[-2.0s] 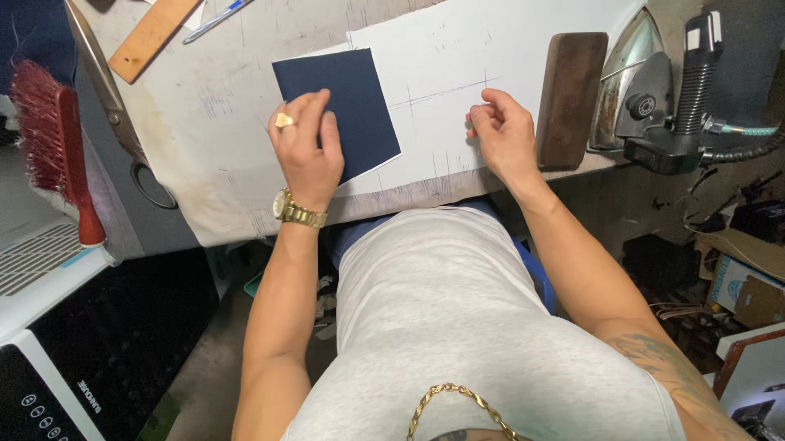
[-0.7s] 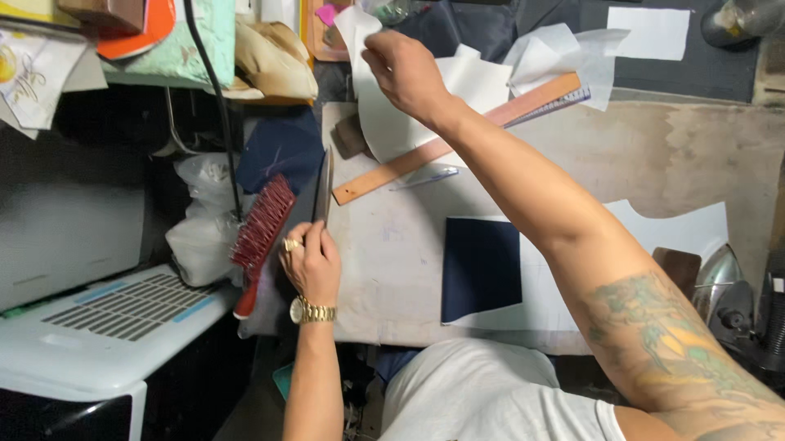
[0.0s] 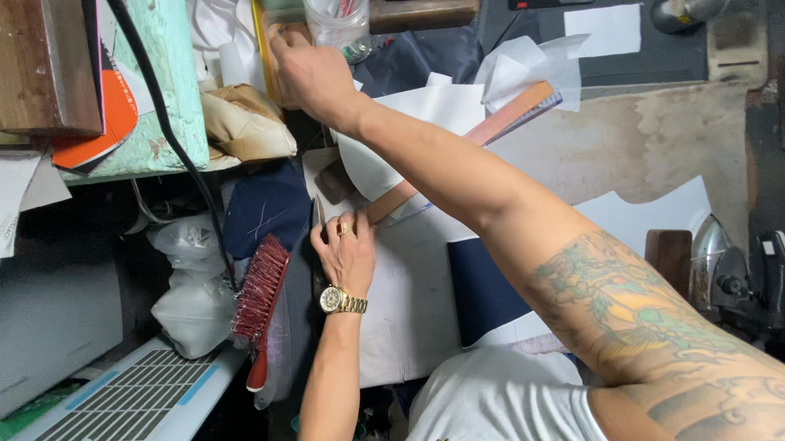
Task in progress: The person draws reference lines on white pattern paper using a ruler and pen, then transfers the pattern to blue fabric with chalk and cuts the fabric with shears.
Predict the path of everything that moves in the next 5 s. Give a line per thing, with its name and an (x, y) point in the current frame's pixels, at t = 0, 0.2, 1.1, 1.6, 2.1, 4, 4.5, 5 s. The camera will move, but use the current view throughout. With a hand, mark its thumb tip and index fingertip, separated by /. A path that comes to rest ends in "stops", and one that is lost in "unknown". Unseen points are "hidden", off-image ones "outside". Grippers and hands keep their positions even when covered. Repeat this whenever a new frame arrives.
wooden ruler: (456, 145) (477, 141) (578, 375) (530, 293) (534, 297) (531, 296) stops
pink tailor's chalk: (372, 134) (403, 161) (639, 357) (604, 342) (601, 322) hidden hidden hidden
left hand: (369, 221)/(362, 210) (372, 234)/(372, 239) (515, 356)/(527, 346) (526, 302)/(505, 280) (533, 305)/(523, 267) (530, 298)/(526, 264) stops
right hand: (288, 65)/(290, 60) (403, 147)/(397, 138) (613, 355)/(609, 350) (585, 338)/(580, 332) (587, 320)/(578, 321) unknown

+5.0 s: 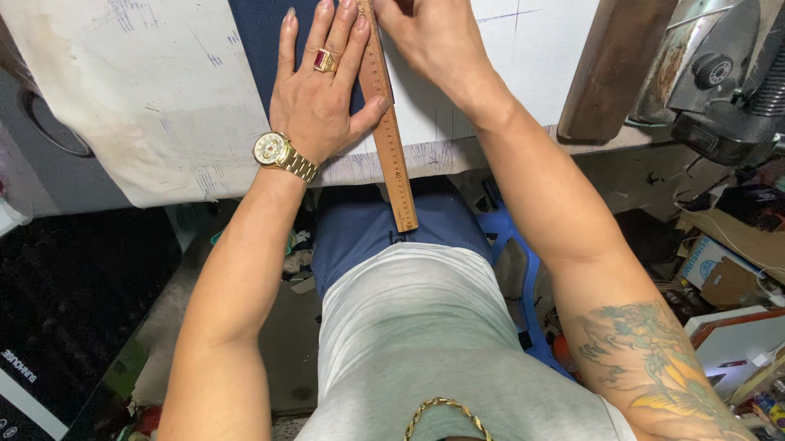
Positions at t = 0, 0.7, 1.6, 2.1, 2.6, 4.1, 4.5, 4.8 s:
wooden ruler: (379, 98) (346, 87) (125, 64) stops
pink tailor's chalk: hidden (475, 61) outside outside hidden hidden hidden hidden
large metal shears: (27, 86) (27, 86) outside outside (406, 139) (410, 173) stops
left hand: (383, 95)/(366, 20) (365, 142)/(344, 137) (7, 45)/outside outside (403, 125)/(395, 108) (328, 75)/(317, 31) stops
right hand: outside/(400, 12) (470, 54)/(466, 75) outside (385, 114)/(375, 109) (414, 214)/(399, 175) (403, 231)/(411, 221) (399, 228)/(408, 219) (397, 228)/(407, 220)

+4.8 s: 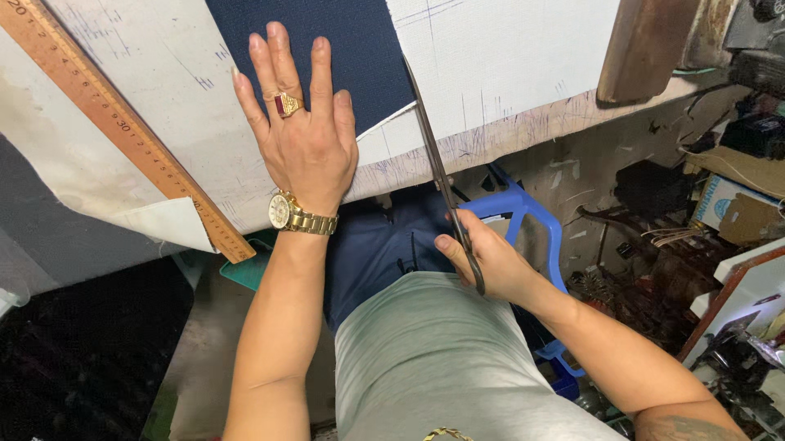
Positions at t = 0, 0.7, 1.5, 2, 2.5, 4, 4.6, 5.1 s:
large metal shears: (443, 181) (444, 181) (436, 163) (434, 152) (431, 143) (420, 101) (417, 98) (415, 90)
right hand: (438, 241)/(442, 228) (440, 242)/(443, 235) (430, 226)/(438, 218) (429, 217)/(434, 211) (422, 209)/(429, 201) (404, 171)/(416, 163) (406, 170)/(417, 164) (398, 160)/(415, 162)

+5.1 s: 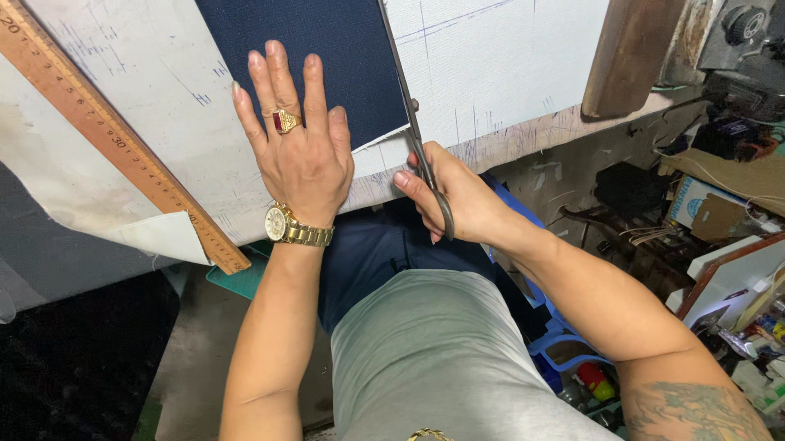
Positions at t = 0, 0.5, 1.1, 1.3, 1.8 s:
wooden ruler: (110, 137) (110, 137) outside outside outside
large metal shears: (411, 108) (416, 202) (299, 241) (352, 205) (478, 192)
navy blue fabric piece: (329, 55) (286, 74) hidden hidden hidden
red hand brush: hidden outside outside outside (100, 131)
left hand: (337, 105)/(311, 58) (248, 153)/(205, 117) (94, 214)/(21, 221) (16, 220)/outside (92, 178)/(92, 160)
right hand: (396, 176)/(411, 176) (428, 246)/(437, 259) (335, 290)/(359, 277) (376, 265)/(389, 257) (457, 253)/(441, 247)

